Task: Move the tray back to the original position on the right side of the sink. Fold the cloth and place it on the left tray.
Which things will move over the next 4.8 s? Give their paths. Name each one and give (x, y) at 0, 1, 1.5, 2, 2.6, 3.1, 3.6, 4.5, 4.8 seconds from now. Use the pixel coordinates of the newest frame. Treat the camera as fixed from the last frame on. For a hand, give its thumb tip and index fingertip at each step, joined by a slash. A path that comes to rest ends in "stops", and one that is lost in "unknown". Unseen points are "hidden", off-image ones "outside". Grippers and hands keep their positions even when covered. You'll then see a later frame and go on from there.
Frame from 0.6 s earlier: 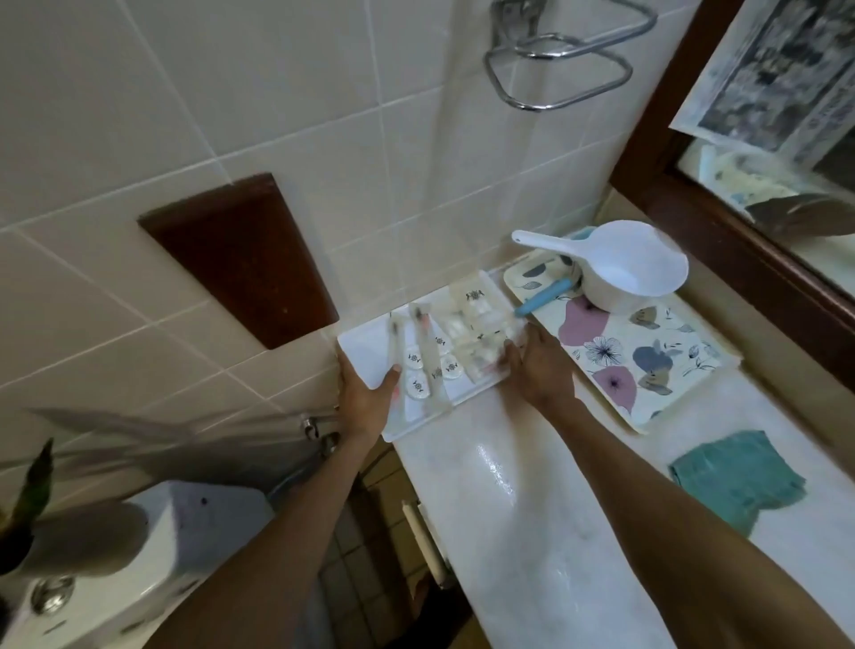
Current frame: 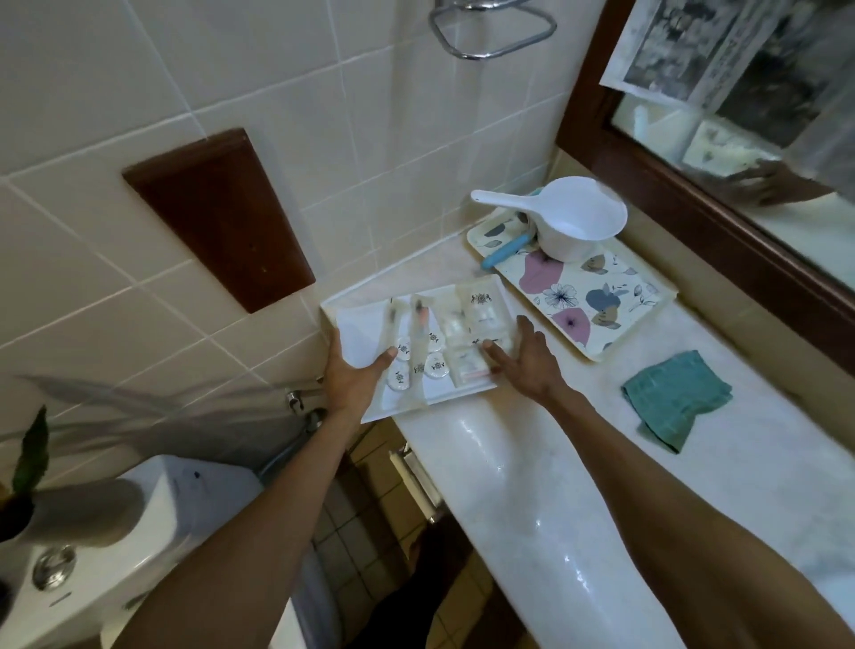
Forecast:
white tray of toiletries: (425, 348) outside outside outside outside outside outside outside outside
left hand: (396, 349)/(341, 330) outside outside outside outside outside outside outside (853, 566)/(844, 542)
right hand: (484, 342)/(517, 322) outside outside outside outside outside outside outside outside

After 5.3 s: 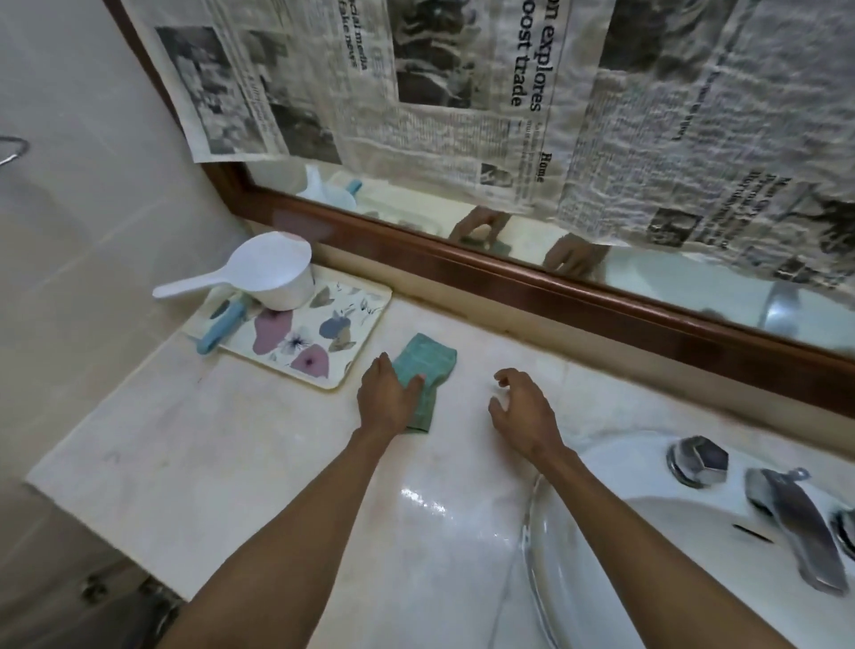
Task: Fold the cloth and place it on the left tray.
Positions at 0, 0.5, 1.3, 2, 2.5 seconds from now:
green cloth: (423, 375) (428, 378) (404, 366) (331, 337) (321, 328)
left hand: (421, 371)/(385, 364) (434, 379)/(416, 359) (398, 345)/(392, 318) (324, 318)/(322, 298) (348, 337)/(355, 313)
right hand: (495, 401)/(497, 378) (487, 384)/(491, 366) (458, 375)/(485, 354) (386, 348)/(417, 330) (387, 349)/(417, 330)

